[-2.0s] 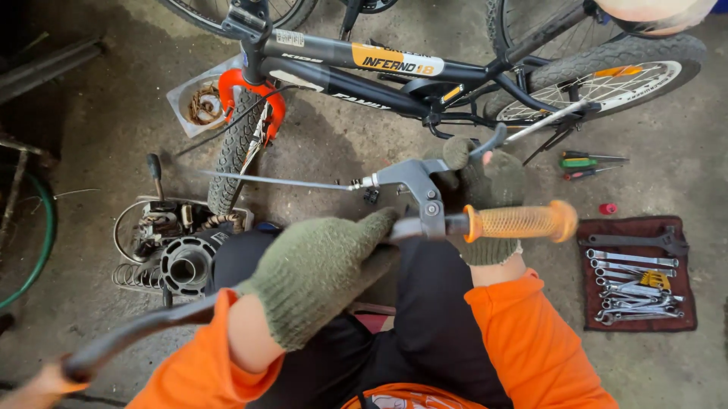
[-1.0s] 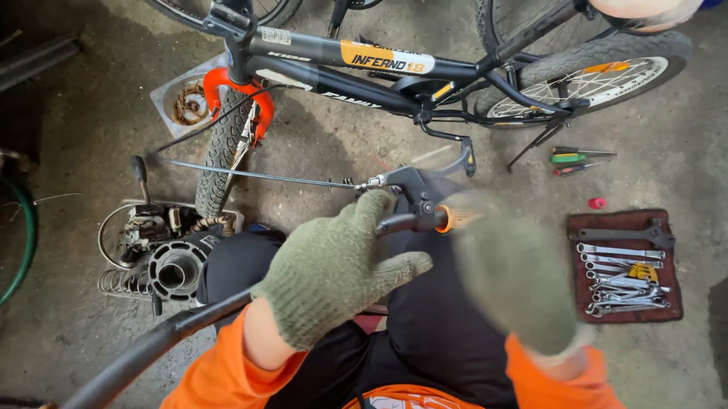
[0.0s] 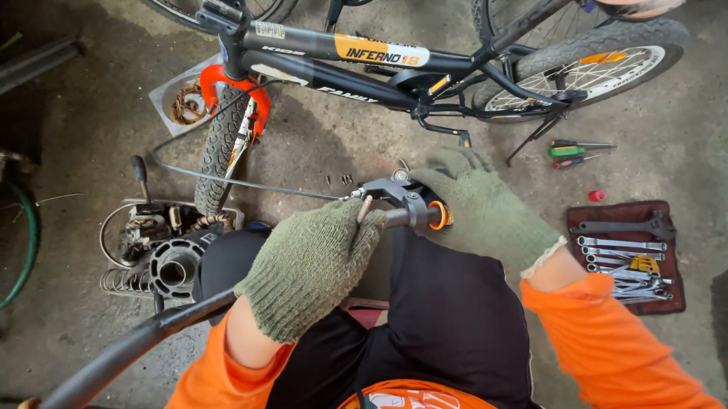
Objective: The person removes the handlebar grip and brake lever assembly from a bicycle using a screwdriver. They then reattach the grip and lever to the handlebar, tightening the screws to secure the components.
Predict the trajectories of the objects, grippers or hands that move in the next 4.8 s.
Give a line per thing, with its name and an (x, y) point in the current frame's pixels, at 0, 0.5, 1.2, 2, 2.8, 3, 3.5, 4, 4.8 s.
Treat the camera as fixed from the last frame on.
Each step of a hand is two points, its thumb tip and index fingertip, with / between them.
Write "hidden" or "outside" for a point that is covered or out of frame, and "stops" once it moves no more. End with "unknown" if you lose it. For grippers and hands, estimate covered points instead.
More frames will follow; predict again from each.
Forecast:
black handlebar with orange grips and brake lever: (279, 273) (281, 279) (267, 270) (267, 272) (226, 268) (226, 256) (237, 254) (228, 242) (247, 235)
L-shaped metal hex key: (362, 214) (357, 223) (318, 206) (328, 210) (362, 215) (363, 223) (381, 208) (421, 208) (416, 202)
left hand: (373, 229)/(370, 222) (375, 229)/(361, 229) (327, 176)/(332, 209) (342, 182)/(343, 210) (385, 203)/(391, 193) (381, 201)/(360, 214) (391, 212)/(372, 206) (392, 229)/(384, 185) (366, 223)/(379, 166)
right hand: (422, 227)/(412, 173) (420, 221)/(411, 179) (410, 227)/(404, 185) (410, 216)/(405, 172) (408, 220)/(414, 161) (389, 246)/(402, 209) (360, 239)/(369, 220) (393, 231)/(397, 211) (401, 211)/(397, 206)

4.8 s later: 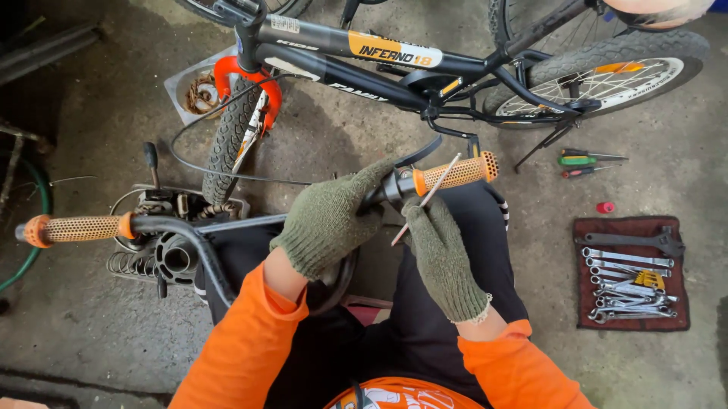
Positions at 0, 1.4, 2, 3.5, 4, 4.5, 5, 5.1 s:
black handlebar with orange grips and brake lever: (256, 224) (241, 214) (243, 212) (236, 221) (237, 221) (238, 224) stops
L-shaped metal hex key: (425, 200) (396, 214) (396, 217) (382, 231) (394, 224) (393, 231) (395, 238) (396, 247)
left hand: (374, 218)/(391, 162) (364, 188)/(360, 148) (362, 182)/(358, 152) (366, 204)/(358, 166) stops
right hand: (410, 208)/(405, 203) (393, 227)/(392, 208) (389, 228)/(389, 208) (374, 224)/(373, 225) (379, 207)/(380, 203) (378, 218)/(372, 209) (383, 210)/(387, 221) (385, 214)/(390, 227)

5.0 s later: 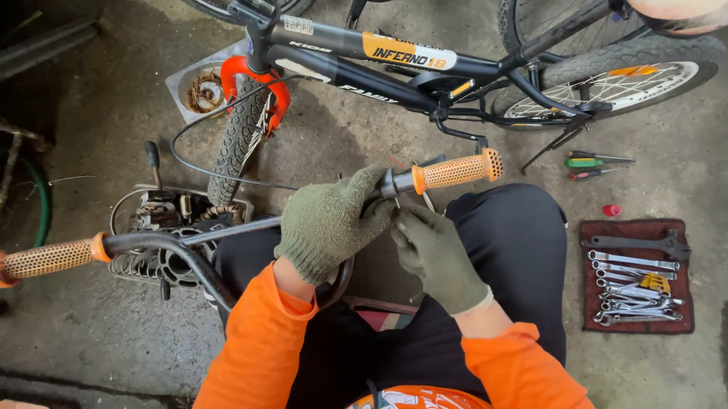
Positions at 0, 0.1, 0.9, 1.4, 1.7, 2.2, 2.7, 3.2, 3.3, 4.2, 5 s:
black handlebar with orange grips and brake lever: (253, 226) (251, 227) (257, 222) (254, 221) (259, 222) (261, 219) (263, 220) (264, 220) (266, 218) (269, 217) (271, 213)
L-shaped metal hex key: (408, 239) (409, 248) (403, 251) (412, 240) (410, 251) (415, 241) (421, 260) (414, 249) (417, 254) (416, 251) (414, 256)
left hand: (380, 209)/(376, 173) (380, 208)/(375, 171) (388, 221)/(388, 174) (391, 220)/(384, 168) (394, 222)/(390, 172) (393, 212)/(393, 171) (398, 212)/(394, 169) (402, 211)/(394, 168) (401, 209)/(395, 168) (396, 203)/(398, 170) (393, 201)/(395, 170)
right hand: (396, 210)/(400, 221) (398, 215)/(403, 228) (404, 227)/(390, 226) (404, 223)/(400, 206) (408, 220)/(394, 223) (418, 209)/(413, 189) (405, 216)/(401, 221) (405, 209)/(395, 214) (409, 217)/(402, 220) (415, 196)/(406, 214) (424, 206)/(410, 217)

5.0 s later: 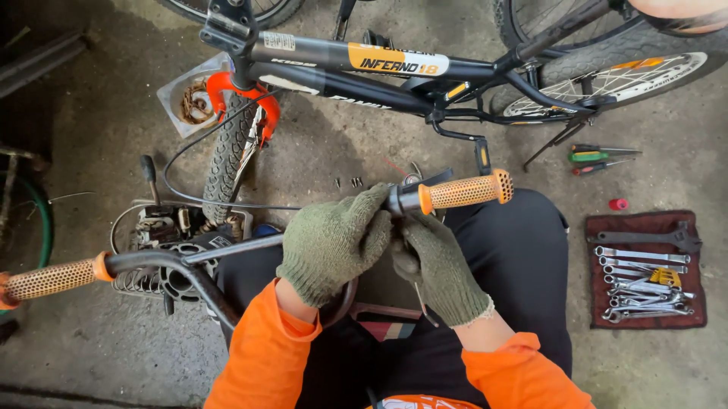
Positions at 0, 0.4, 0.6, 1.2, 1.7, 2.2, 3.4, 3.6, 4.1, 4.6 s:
black handlebar with orange grips and brake lever: (257, 244) (257, 245) (257, 245) (256, 248) (257, 248) (254, 249) (256, 247) (242, 242) (201, 231) (246, 251)
L-shaped metal hex key: (412, 275) (410, 263) (407, 266) (417, 266) (416, 275) (419, 270) (417, 235) (409, 214) (390, 198) (388, 211)
left hand: (385, 222)/(386, 190) (386, 225)/(388, 194) (388, 223)/(389, 193) (389, 219)/(389, 189) (394, 228)/(387, 190) (393, 227)/(387, 187) (346, 235)/(335, 220) (343, 224)/(328, 215) (329, 187)/(308, 173) (355, 204)/(308, 141)
right hand: (420, 221)/(405, 235) (399, 231)/(390, 221) (395, 222)/(389, 245) (406, 226)/(401, 218) (427, 224)/(416, 223) (406, 234)/(403, 210) (416, 171)/(425, 165) (408, 139)/(420, 129) (443, 130)/(435, 109) (447, 147)/(431, 137)

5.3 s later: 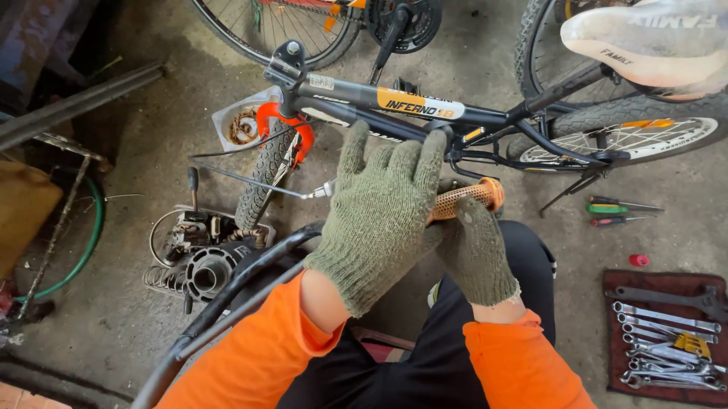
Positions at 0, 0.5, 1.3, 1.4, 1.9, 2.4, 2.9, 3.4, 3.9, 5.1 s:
black handlebar with orange grips and brake lever: (301, 244) (298, 242) (300, 242) (300, 242) (310, 244) (347, 209) (368, 211) (343, 235) (336, 240) (321, 241)
L-shaped metal hex key: hidden hidden (415, 253) (414, 255) (421, 252) (476, 252) (429, 238) hidden hidden hidden
left hand: (441, 221)/(437, 129) (443, 215)/(447, 167) (403, 252)/(395, 172) (394, 253)/(378, 181) (373, 268)/(369, 221) (382, 244)/(408, 209) (365, 231)/(374, 192) (329, 241)/(314, 226) (341, 245)/(335, 206) (320, 250)/(319, 217)
right hand: (463, 202)/(442, 185) (449, 207)/(438, 169) (491, 188)/(475, 192) (493, 188)/(480, 194) (503, 183)/(490, 188) (551, 201)/(616, 201) (490, 204)/(488, 204) (357, 229)/(358, 219) (318, 243)/(327, 226) (356, 239)/(349, 232)

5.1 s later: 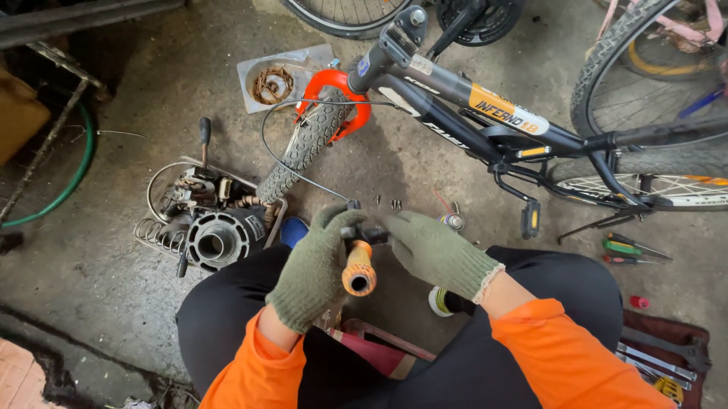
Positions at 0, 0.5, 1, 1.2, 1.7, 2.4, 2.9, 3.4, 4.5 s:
L-shaped metal hex key: hidden (387, 229) (409, 222) (409, 222) (410, 225) (410, 234) (402, 232) (405, 230) (400, 222)
left hand: (357, 247)/(365, 212) (359, 251)/(367, 212) (360, 248)/(364, 208) (359, 247)/(363, 207) (358, 247)/(363, 208) (358, 257)/(367, 214) (372, 254)/(372, 209) (370, 258)/(380, 217) (376, 249)/(379, 210)
right hand: (392, 240)/(385, 230) (398, 236)/(389, 224) (394, 237)/(382, 220) (392, 235)/(384, 220) (394, 241)/(379, 226) (392, 242)/(374, 231) (397, 239)/(395, 230) (398, 242)/(391, 224) (410, 235)/(402, 219)

